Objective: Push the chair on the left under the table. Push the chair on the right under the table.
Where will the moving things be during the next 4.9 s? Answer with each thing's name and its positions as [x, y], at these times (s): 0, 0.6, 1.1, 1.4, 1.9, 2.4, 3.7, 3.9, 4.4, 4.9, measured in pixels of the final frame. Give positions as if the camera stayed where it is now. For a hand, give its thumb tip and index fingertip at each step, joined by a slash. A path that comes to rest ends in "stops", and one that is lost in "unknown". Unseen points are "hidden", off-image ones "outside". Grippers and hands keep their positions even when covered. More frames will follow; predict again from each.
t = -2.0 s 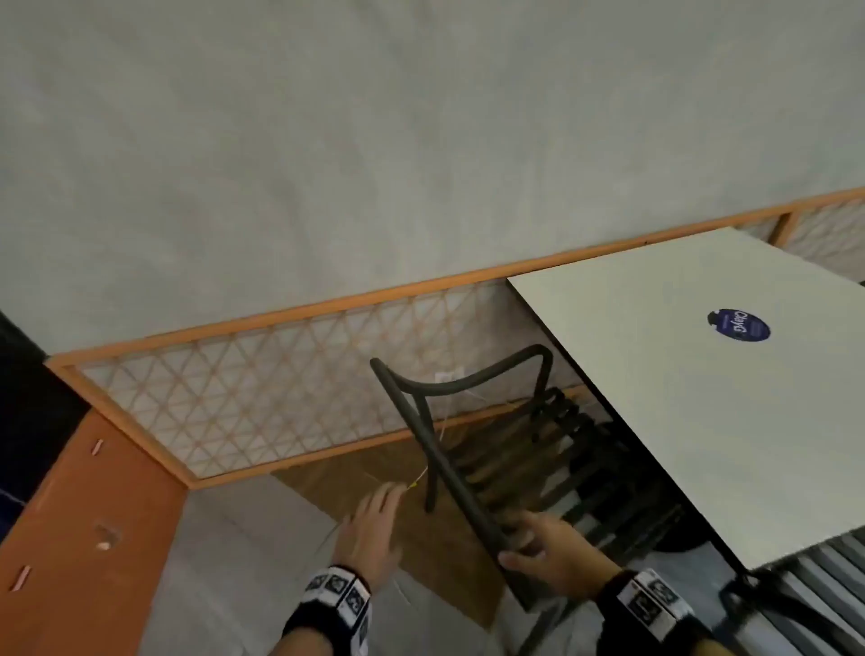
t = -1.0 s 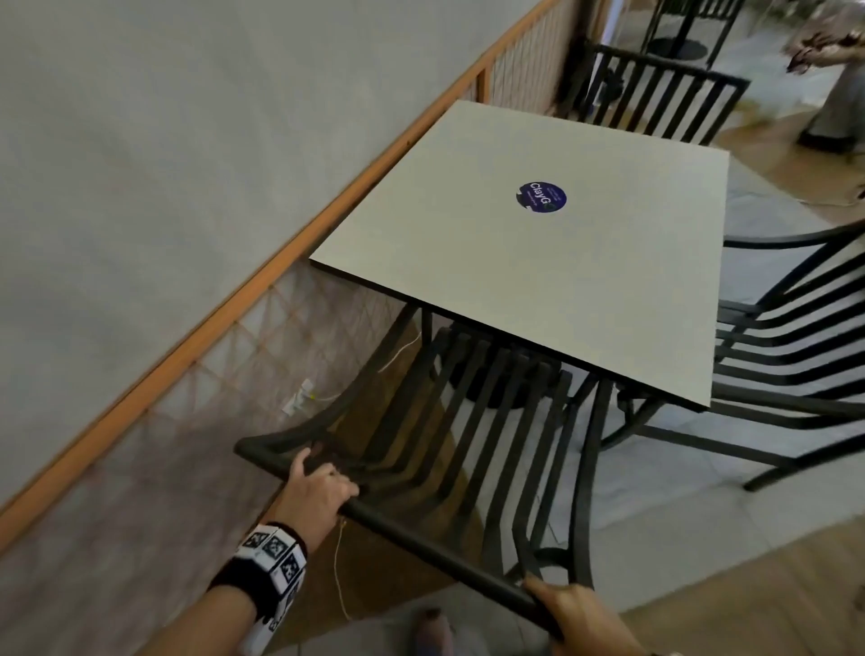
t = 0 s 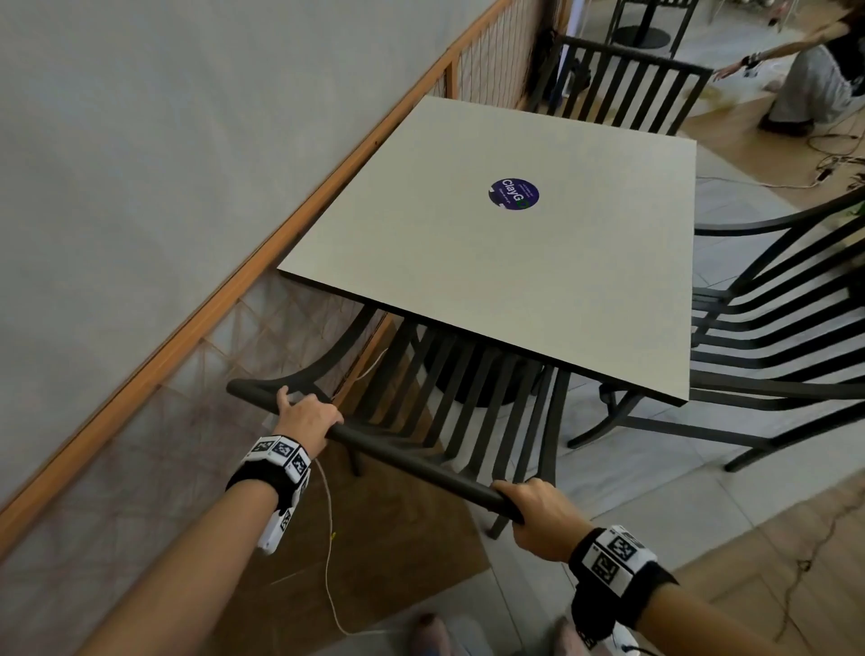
dark slatted armchair: [426, 413] [421, 428] [369, 430] stops
dark slatted armchair: [781, 331] [781, 331] outside outside outside outside outside outside outside [765, 94]
left hand: [321, 435]/[340, 433] [604, 475]/[595, 448] outside outside outside outside outside outside outside outside
right hand: [501, 511]/[487, 508] [769, 478]/[745, 448] outside outside outside outside outside outside outside [857, 48]/[840, 57]

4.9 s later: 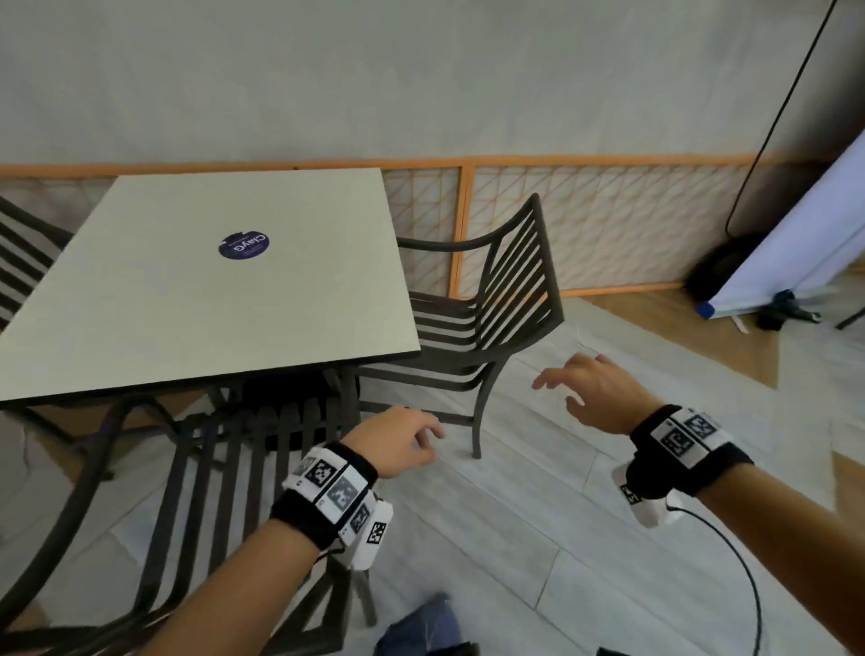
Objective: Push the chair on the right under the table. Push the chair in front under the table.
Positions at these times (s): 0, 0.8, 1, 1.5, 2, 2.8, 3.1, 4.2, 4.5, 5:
dark slatted armchair: [480, 304] [489, 290] [481, 289] [482, 283] [458, 269] [453, 260] [451, 257] [460, 281] [465, 269] [465, 271]
left hand: [437, 451]/[444, 440] [554, 297]/[543, 279] [557, 294]/[532, 273] [566, 273]/[545, 260] [536, 251]/[509, 238] [522, 248]/[497, 233] [515, 247]/[493, 233] [450, 343]/[444, 361] [458, 321]/[459, 320] [457, 318]/[440, 337]
right hand: [572, 396]/[533, 382] [574, 224]/[547, 229] [552, 227]/[531, 234] [535, 224]/[526, 234] [494, 217]/[492, 224] [479, 212]/[478, 215] [473, 209]/[473, 212] [469, 205]/[470, 196] [474, 200]/[473, 193] [476, 199]/[474, 191]

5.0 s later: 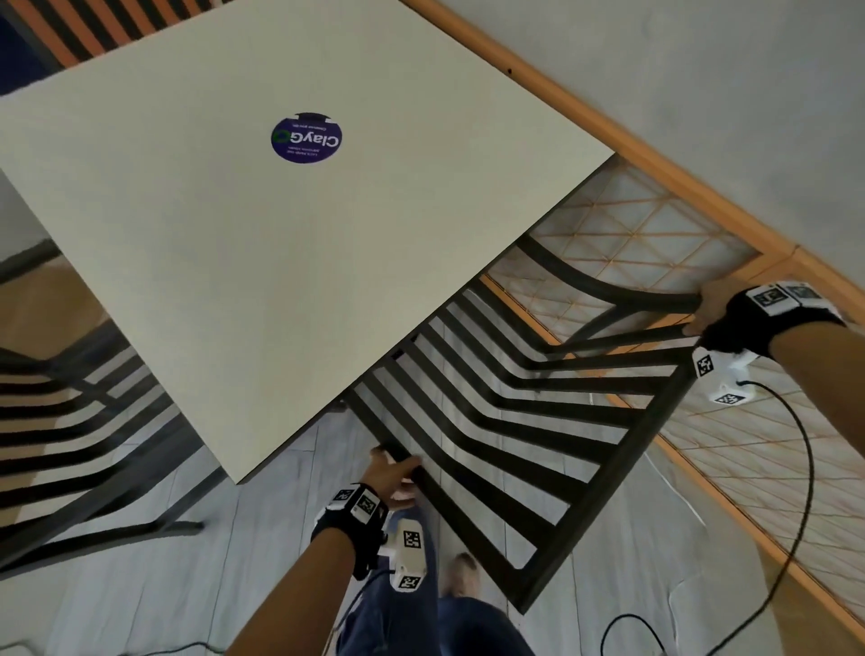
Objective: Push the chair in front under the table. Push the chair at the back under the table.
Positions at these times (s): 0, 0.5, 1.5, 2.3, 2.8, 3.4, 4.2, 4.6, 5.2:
dark slatted armchair: [108, 24] [108, 24] [108, 24] [108, 24] [108, 24] [108, 24] [108, 24] [108, 24] outside
dark slatted armchair: [81, 440] [81, 440] hidden [48, 404] [39, 413] [34, 417] [256, 441] stops
dark slatted armchair: [527, 413] [490, 424] stops
left hand: [423, 460]/[395, 449] [260, 611]/[256, 597] unknown
right hand: [686, 335]/[701, 321] [543, 390]/[548, 366] unknown

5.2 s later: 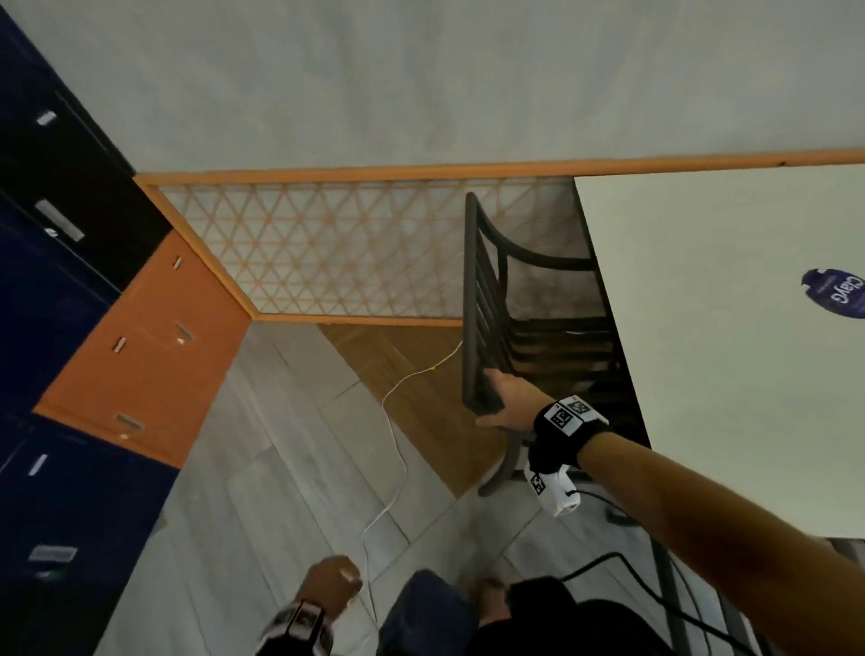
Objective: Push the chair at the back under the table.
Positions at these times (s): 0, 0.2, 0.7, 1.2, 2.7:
dark slatted armchair: [533, 344] [527, 333] [515, 326] [496, 327] [506, 319]

